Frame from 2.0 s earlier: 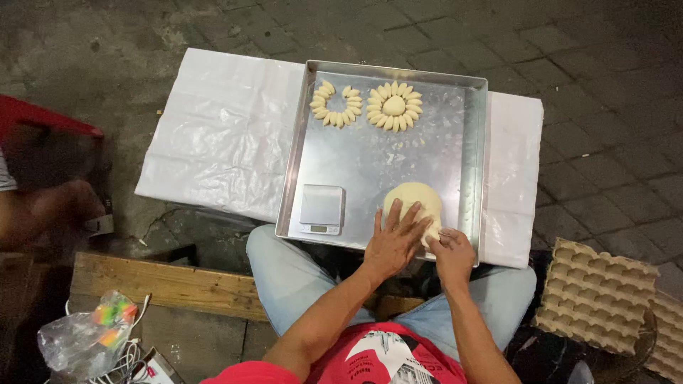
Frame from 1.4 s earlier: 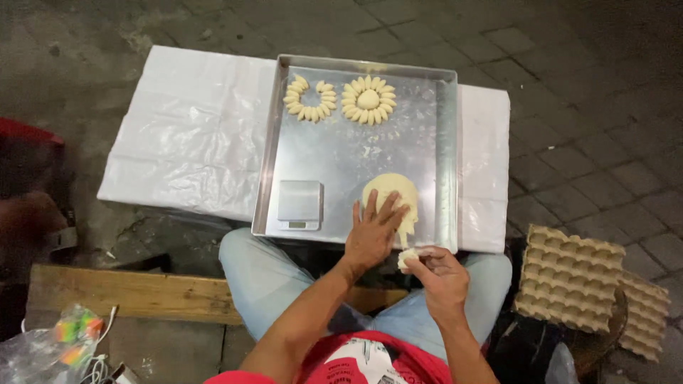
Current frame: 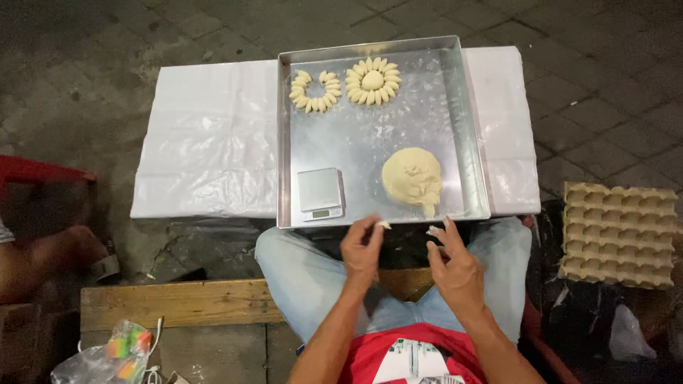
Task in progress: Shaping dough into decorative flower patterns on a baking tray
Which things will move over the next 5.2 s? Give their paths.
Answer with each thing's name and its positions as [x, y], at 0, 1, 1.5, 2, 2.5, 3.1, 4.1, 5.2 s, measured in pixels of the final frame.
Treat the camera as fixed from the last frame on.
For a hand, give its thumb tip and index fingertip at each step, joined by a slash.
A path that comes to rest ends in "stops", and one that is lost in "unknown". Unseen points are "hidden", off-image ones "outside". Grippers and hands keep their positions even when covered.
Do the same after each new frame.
small dough petal: [384, 225] [405, 201] [405, 199] [400, 213] [322, 179] [394, 209] [391, 220] hidden
left hand: [379, 227]/[378, 218] [404, 201]/[400, 196] [403, 199]/[399, 196] [402, 217]/[397, 202] [319, 184]/[313, 178] [388, 211]/[387, 204] [388, 222]/[385, 213] [412, 237]/[408, 217]
right hand: [431, 247]/[447, 217] [423, 207]/[434, 203] [421, 216]/[423, 216] [417, 234]/[409, 214] [425, 231]/[422, 216] [397, 214]/[402, 208] [423, 197]/[421, 192] [413, 221]/[411, 198]

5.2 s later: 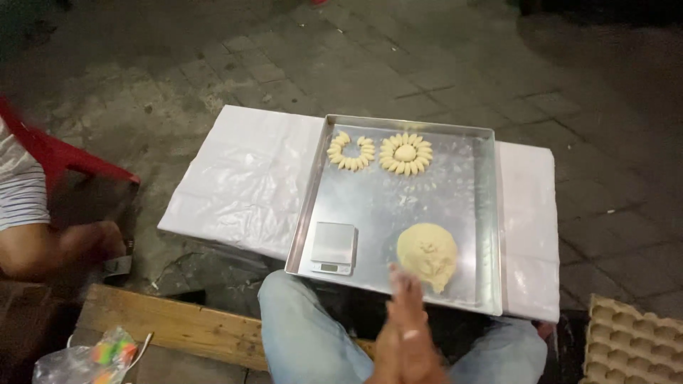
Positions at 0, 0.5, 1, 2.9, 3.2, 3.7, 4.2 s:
small dough petal: hidden hidden hidden hidden hidden [427, 351] [414, 338]
left hand: [415, 317]/[415, 294] [394, 304]/[419, 307] [419, 322]/[424, 329] [391, 310]/[409, 296] [405, 321]/[415, 274] [399, 348]/[412, 283] [395, 307]/[405, 261]
right hand: [417, 302]/[421, 277] [401, 328]/[412, 279] [413, 334]/[417, 287] [404, 345]/[411, 286] [409, 360]/[400, 287] [433, 349]/[411, 269] [476, 327]/[419, 279]

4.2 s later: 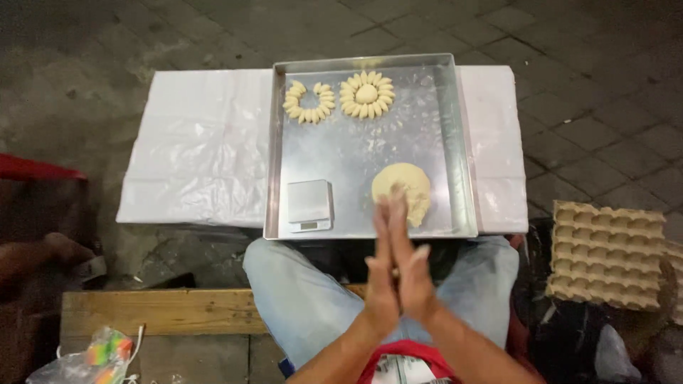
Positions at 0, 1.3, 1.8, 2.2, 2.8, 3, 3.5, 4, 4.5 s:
small dough petal: [396, 273] [371, 222] [385, 207] [344, 171] [310, 82] [310, 84] stops
left hand: [372, 248]/[377, 202] [340, 199]/[350, 171] [380, 210]/[373, 188] [349, 171]/[342, 165] [309, 85]/[308, 83] [305, 84]/[306, 81] [299, 86]/[303, 87] [295, 85]/[303, 60] [395, 224]/[390, 204]
right hand: [454, 251]/[394, 217] [373, 234]/[376, 213] [393, 212]/[390, 207] [419, 183]/[423, 177] [456, 175]/[455, 170] [456, 177]/[454, 170] [455, 176]/[453, 171] [454, 178]/[453, 172] [410, 223]/[430, 208]

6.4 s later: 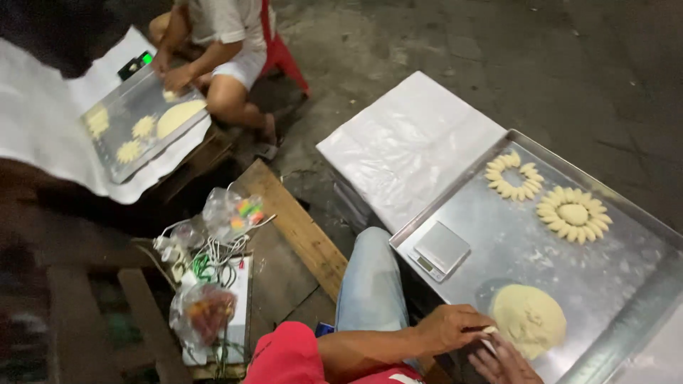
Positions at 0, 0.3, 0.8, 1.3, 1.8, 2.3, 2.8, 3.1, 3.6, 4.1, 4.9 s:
small dough petal: [490, 330] [474, 308] [467, 300] [459, 313] [472, 315] [491, 324] [456, 257] [464, 267] [477, 285] [488, 295] [514, 317]
left hand: [486, 337]/[494, 325] [470, 312]/[466, 315] [469, 302]/[469, 294] [460, 317]/[461, 309] [473, 318]/[475, 310] [490, 334]/[498, 316] [453, 263]/[456, 253] [443, 253]/[448, 250] [469, 285]/[471, 275] [486, 285]/[504, 288] [512, 280]/[532, 292]
right hand: [502, 349]/[491, 330] [510, 338]/[517, 341] [520, 361]/[543, 367] [516, 347]/[531, 355] [509, 347]/[513, 349] [486, 350]/[490, 326] [505, 368]/[508, 345] [502, 366]/[507, 351] [486, 324]/[493, 323] [477, 325]/[494, 298] [568, 313]/[561, 286]

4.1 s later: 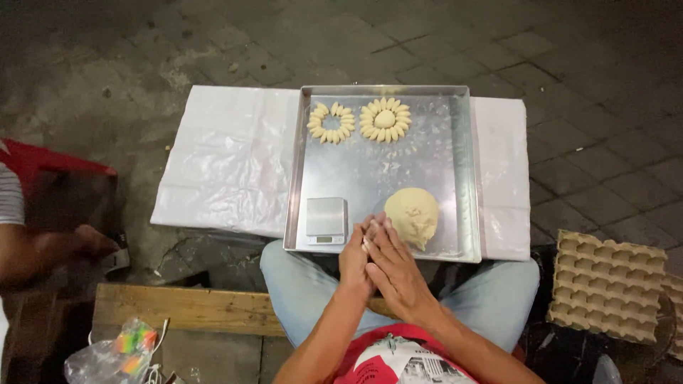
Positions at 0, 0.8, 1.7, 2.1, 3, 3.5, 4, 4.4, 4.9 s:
small dough petal: [370, 232] [387, 238] hidden hidden hidden hidden hidden [384, 234] hidden
left hand: [362, 227]/[375, 217] [372, 210]/[390, 205] [398, 249]/[414, 221] [367, 243]/[389, 204] [414, 228]/[398, 230] [414, 253]/[408, 214] [401, 239]/[404, 204] [353, 201]/[370, 183] [360, 216]/[374, 195]
right hand: [373, 266]/[369, 235] [404, 211]/[388, 196] [375, 267]/[379, 205] [383, 286]/[376, 234] [402, 235]/[399, 205] [452, 242]/[441, 184] [451, 239]/[425, 189] [443, 192]/[394, 175] [407, 215]/[389, 186]

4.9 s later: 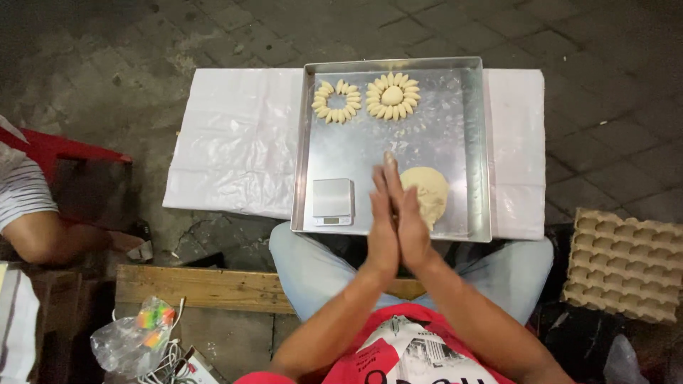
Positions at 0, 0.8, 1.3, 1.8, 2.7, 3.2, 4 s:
small dough petal: hidden hidden [396, 181] [336, 82] hidden hidden hidden
left hand: [363, 192]/[378, 171] [390, 190]/[370, 161] [400, 189]/[391, 182] [337, 96]/[332, 97] [334, 83]/[334, 71] [340, 91]/[331, 78] [334, 92]/[331, 80]
right hand: [410, 189]/[392, 161] [447, 156]/[390, 144] [454, 161]/[400, 148] [477, 178]/[467, 177] [467, 177]/[462, 173] [465, 179]/[461, 174] [462, 180]/[461, 175]

